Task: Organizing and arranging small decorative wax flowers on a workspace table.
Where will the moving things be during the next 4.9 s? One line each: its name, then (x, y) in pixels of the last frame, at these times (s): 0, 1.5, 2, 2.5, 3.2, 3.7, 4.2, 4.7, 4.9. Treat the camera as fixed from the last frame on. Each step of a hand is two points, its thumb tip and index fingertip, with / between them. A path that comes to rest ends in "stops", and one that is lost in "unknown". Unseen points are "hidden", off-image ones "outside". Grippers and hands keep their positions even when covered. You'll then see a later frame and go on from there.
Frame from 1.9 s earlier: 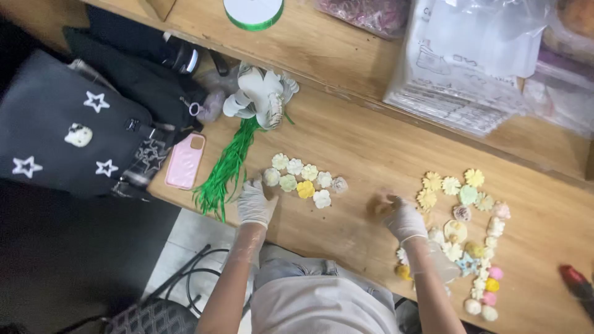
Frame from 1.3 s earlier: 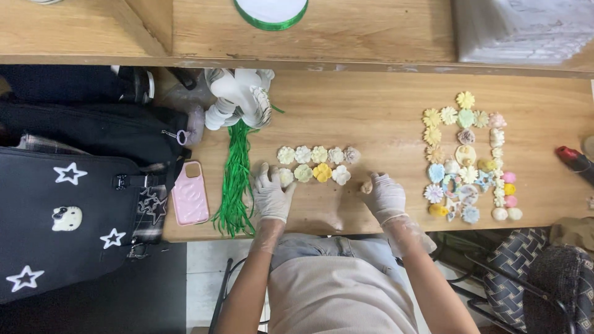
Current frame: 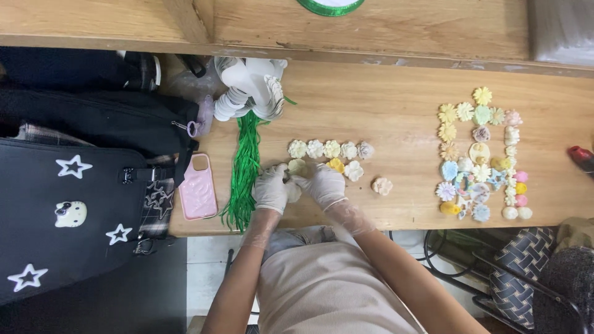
pale pink wax flower: (382, 186) (382, 186) (382, 186) (382, 186) (382, 186) (382, 186) (380, 186) (361, 176) (354, 172)
bright yellow wax flower: (335, 166) (311, 166) stops
white wax flower: (354, 171) (354, 171) (354, 171) (347, 168) (327, 165) stops
left hand: (292, 181)/(286, 169) (292, 177)/(280, 159) (290, 177)/(279, 157) (291, 178)/(280, 157) (290, 179)/(278, 157) (290, 178)/(279, 156) (290, 180)/(278, 158) stops
right hand: (294, 180)/(311, 170) (306, 177)/(322, 165) (313, 179)/(330, 169) (345, 174)/(355, 166) (331, 173)/(336, 163) (329, 174)/(336, 161) (370, 194)/(390, 166) (356, 179)/(361, 168) (352, 174)/(354, 164)

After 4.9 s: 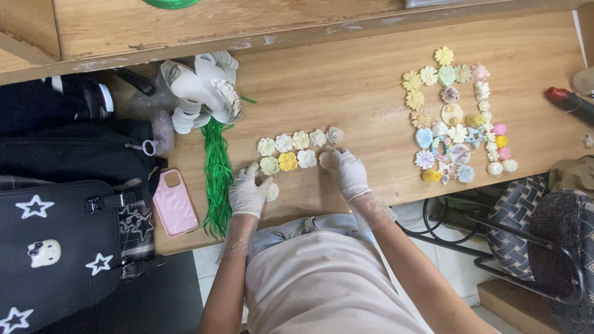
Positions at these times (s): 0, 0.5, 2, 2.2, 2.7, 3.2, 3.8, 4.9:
pale pink wax flower: (328, 160) (324, 158) (319, 157) (319, 157) (319, 156) (319, 156) (320, 158) (308, 161)
right hand: (329, 162)/(329, 152) (326, 166)/(330, 146) (325, 169)/(333, 155) (326, 168)/(332, 154) (326, 168)/(332, 153) (319, 169)/(331, 154) (315, 168)/(331, 155) (346, 177)/(354, 162)

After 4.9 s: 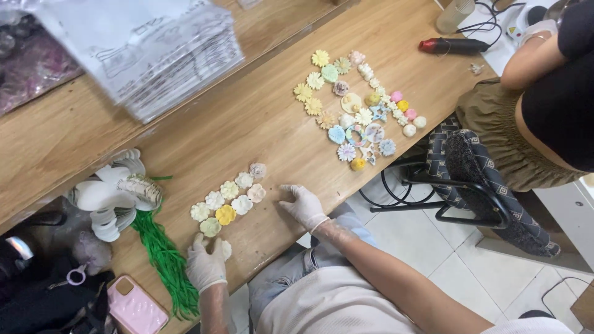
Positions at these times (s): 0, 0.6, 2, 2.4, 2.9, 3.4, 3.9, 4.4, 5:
cream wax rose: (224, 250) (224, 250) (224, 250) (224, 250) (224, 250) (224, 250) (235, 246) (246, 247) (307, 209)
purple speckled wax flower: (341, 88) (341, 88) (274, 166) (265, 170) (268, 171) (280, 161) stops
left hand: (220, 240)/(201, 234) (246, 232)/(223, 237) (270, 300)/(251, 310) (263, 313)/(249, 325) (257, 297)/(239, 304) (240, 244)/(205, 251) (246, 244)/(222, 237) (257, 243)/(224, 244) (318, 207)/(294, 202)
right hand: (282, 205)/(284, 188) (347, 101)/(348, 90) (271, 170)/(272, 162) (263, 173)/(260, 164) (270, 181)/(260, 156) (312, 187)/(303, 169) (337, 186)/(334, 172) (349, 180)/(344, 167) (372, 72)/(373, 62)

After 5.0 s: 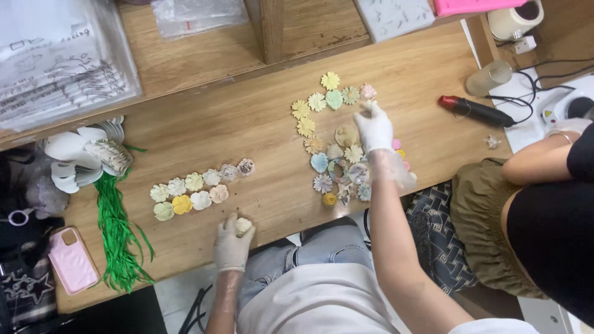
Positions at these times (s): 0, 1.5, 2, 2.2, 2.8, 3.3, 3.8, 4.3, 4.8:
cream wax rose: (242, 226) (276, 211) stops
gray-green wax daisy: (350, 95) (183, 142) (147, 168) (149, 171) (154, 173) (147, 180) stops
right hand: (355, 115)/(361, 104) (172, 157)/(184, 138) (136, 174)/(152, 161) (144, 177)/(157, 161) (159, 174)/(165, 162) (168, 169)/(162, 151) (243, 165)/(235, 151) (294, 135)/(292, 128) (358, 85)/(366, 85)

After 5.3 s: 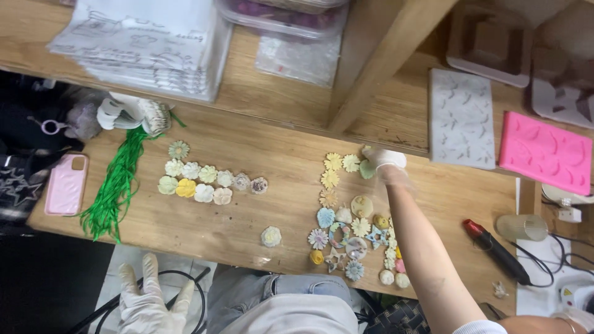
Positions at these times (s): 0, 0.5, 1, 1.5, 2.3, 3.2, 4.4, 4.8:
light yellow wax daisy: (368, 151) (361, 135) (264, 140) (208, 148) (212, 159) (205, 156) (198, 156) (198, 156)
left hand: (205, 291)/(162, 255) (196, 278)/(152, 252) (168, 261)/(135, 232) (113, 245)/(87, 215) (109, 229)/(102, 199) (114, 228)/(107, 199) (218, 274)/(202, 243) (208, 291)/(187, 266)
right hand: (365, 146)/(376, 141) (356, 136)/(371, 133) (270, 130)/(272, 132) (204, 148)/(216, 141) (219, 151)/(231, 151) (218, 150)/(229, 148) (314, 185)/(338, 176) (314, 181)/(334, 178)

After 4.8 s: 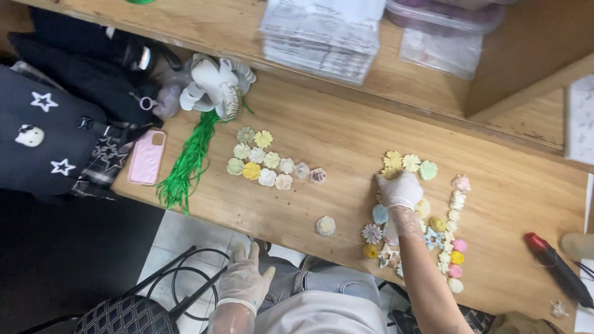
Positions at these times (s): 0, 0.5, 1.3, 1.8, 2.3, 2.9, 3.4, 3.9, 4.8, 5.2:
yellow wax daisy: (388, 173) (339, 140) (283, 142) stops
yellow wax daisy: (393, 160) (393, 160) (393, 160) (393, 160) (393, 160) (393, 160) (393, 156) (339, 133) (324, 132) (314, 141)
left hand: (271, 271)/(250, 244) (255, 249)/(235, 222) (225, 253)/(203, 232) (227, 250)/(208, 229) (238, 253)/(219, 230) (269, 261)/(250, 233) (277, 262)/(253, 240) (259, 257)/(237, 235) (233, 253)/(212, 235) (231, 249)/(211, 229)
right hand: (375, 176)/(396, 175) (337, 144)/(346, 141) (286, 138)/(291, 132) (288, 138)/(290, 133) (308, 145)/(311, 137) (411, 179)/(408, 155) (389, 168)/(393, 147) (336, 136)/(345, 130) (325, 137)/(332, 130) (317, 151)/(324, 133)

